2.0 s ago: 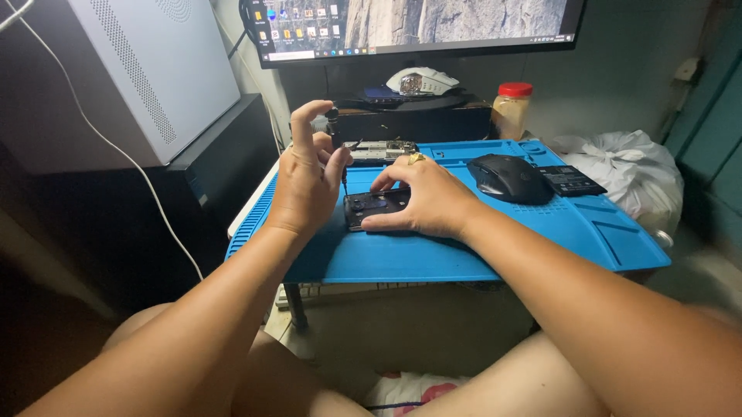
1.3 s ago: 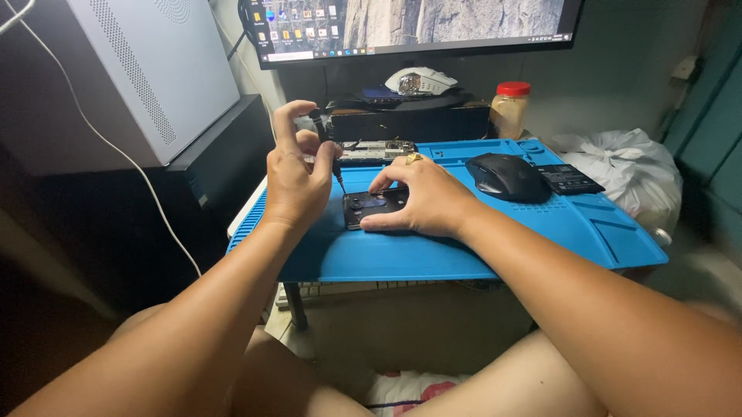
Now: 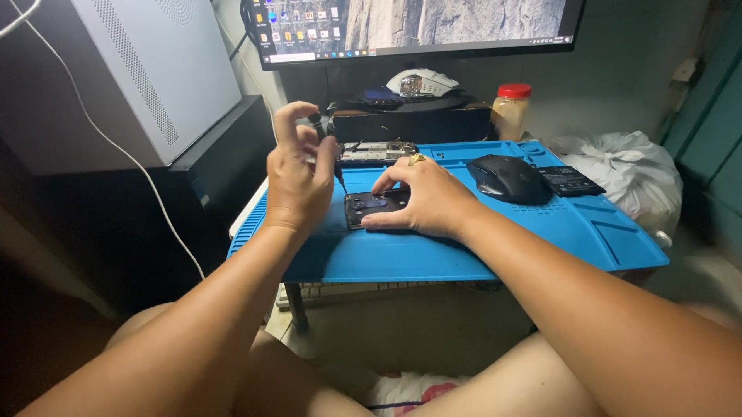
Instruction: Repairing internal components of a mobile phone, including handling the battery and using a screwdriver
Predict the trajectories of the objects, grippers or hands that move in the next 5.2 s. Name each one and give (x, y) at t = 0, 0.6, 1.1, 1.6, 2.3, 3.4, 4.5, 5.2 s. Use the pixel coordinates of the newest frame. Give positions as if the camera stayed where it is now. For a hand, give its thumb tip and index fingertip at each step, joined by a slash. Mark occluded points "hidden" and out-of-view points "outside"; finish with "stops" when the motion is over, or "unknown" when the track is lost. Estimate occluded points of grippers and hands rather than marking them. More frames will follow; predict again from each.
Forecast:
black precision screwdriver: (329, 152) (332, 149) (323, 152) (307, 156) (300, 154) (321, 158) (361, 151) (363, 149)
left hand: (328, 139)/(313, 111) (328, 144)/(319, 107) (329, 147)/(301, 106) (318, 145)/(303, 147) (302, 134)/(292, 140) (329, 151)/(294, 121) (364, 150)/(361, 104) (368, 140)/(361, 103)

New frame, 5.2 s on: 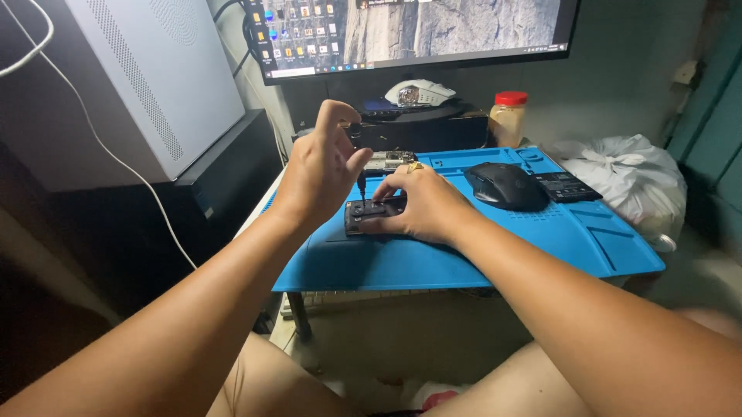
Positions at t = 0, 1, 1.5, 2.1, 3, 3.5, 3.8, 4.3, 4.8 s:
black precision screwdriver: (358, 161) (356, 162) (357, 163) (342, 160) (304, 166) (286, 155) (318, 152) (349, 164) (368, 163)
left hand: (364, 152)/(355, 117) (356, 155)/(349, 116) (358, 158)/(350, 117) (349, 160)/(322, 116) (319, 159)/(298, 156) (284, 139)/(269, 136) (333, 150)/(296, 124) (359, 161)/(328, 129) (369, 156)/(358, 119)
right hand: (362, 226)/(375, 201) (365, 227)/(375, 201) (369, 225)/(376, 201) (360, 227)/(375, 200) (384, 190)/(382, 194) (400, 194)/(388, 189) stops

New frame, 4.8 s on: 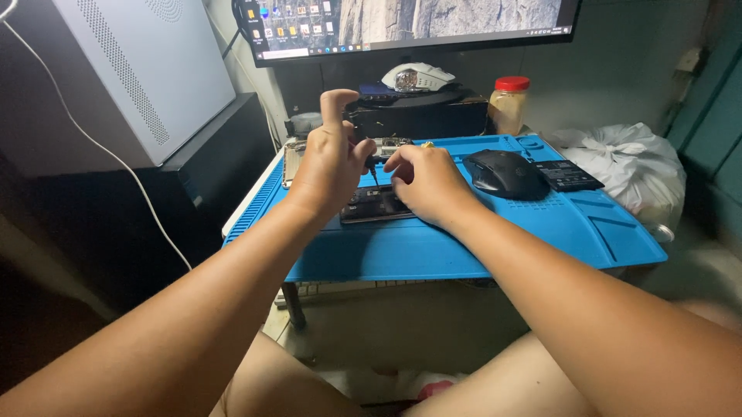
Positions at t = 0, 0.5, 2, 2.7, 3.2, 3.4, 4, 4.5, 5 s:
black precision screwdriver: (364, 148) (366, 146) (370, 141) (372, 140) (372, 142) (373, 141) (370, 141) (327, 138) (305, 146)
left hand: (366, 141)/(354, 101) (370, 142)/(355, 101) (374, 131)/(365, 93) (376, 131)/(366, 94) (372, 133)/(366, 95) (372, 131)/(368, 96) (374, 138)/(360, 97) (337, 139)/(322, 124) (314, 139)/(301, 136)

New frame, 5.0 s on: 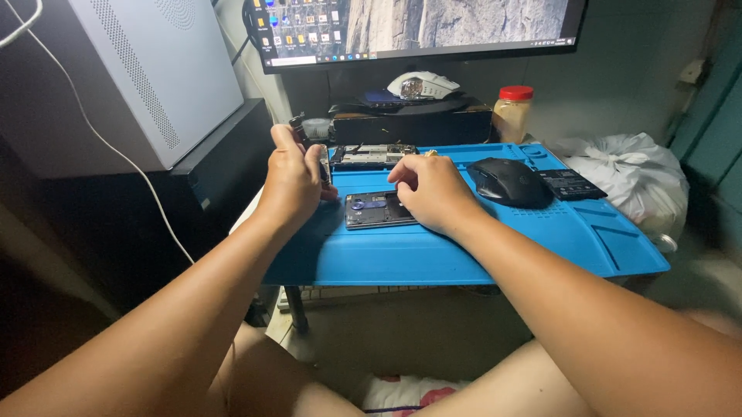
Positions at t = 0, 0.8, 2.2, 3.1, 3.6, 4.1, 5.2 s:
black precision screwdriver: (312, 153) (295, 171) (335, 171) (307, 185) (318, 178) (330, 174) (333, 172)
left hand: (321, 146)/(308, 143) (299, 163)/(269, 141) (336, 172)/(320, 125) (313, 181)/(275, 149) (317, 176)/(290, 134) (330, 171)/(316, 128) (337, 181)/(323, 121)

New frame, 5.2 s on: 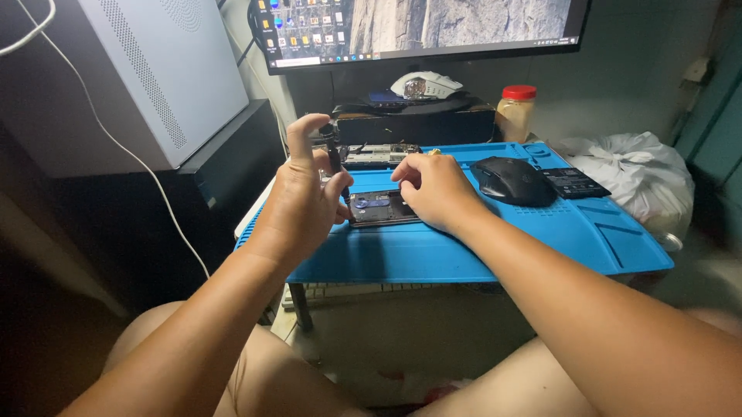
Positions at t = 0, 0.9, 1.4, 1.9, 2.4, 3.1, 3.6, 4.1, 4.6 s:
black precision screwdriver: (337, 170) (343, 168) (347, 165) (345, 166) (342, 165) (344, 168) (342, 168) (308, 149) (313, 152)
left hand: (342, 179)/(328, 120) (351, 177)/(334, 121) (344, 167)/(343, 118) (344, 169)/(342, 119) (342, 170)/(334, 118) (346, 175)/(336, 120) (346, 183)/(333, 118) (324, 157)/(308, 140) (327, 156)/(310, 140)

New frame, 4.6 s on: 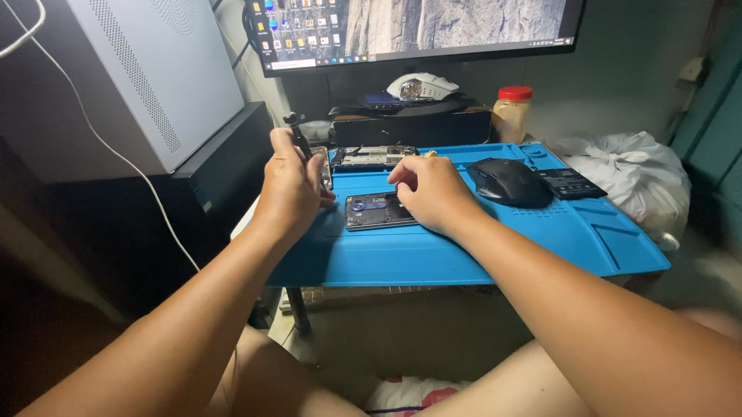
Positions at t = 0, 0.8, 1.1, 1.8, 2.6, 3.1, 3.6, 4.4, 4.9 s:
black precision screwdriver: (308, 155) (295, 166) (296, 168) stops
left hand: (323, 159)/(305, 144) (293, 155)/(290, 154) (293, 156)/(291, 159) (298, 161)/(297, 162) stops

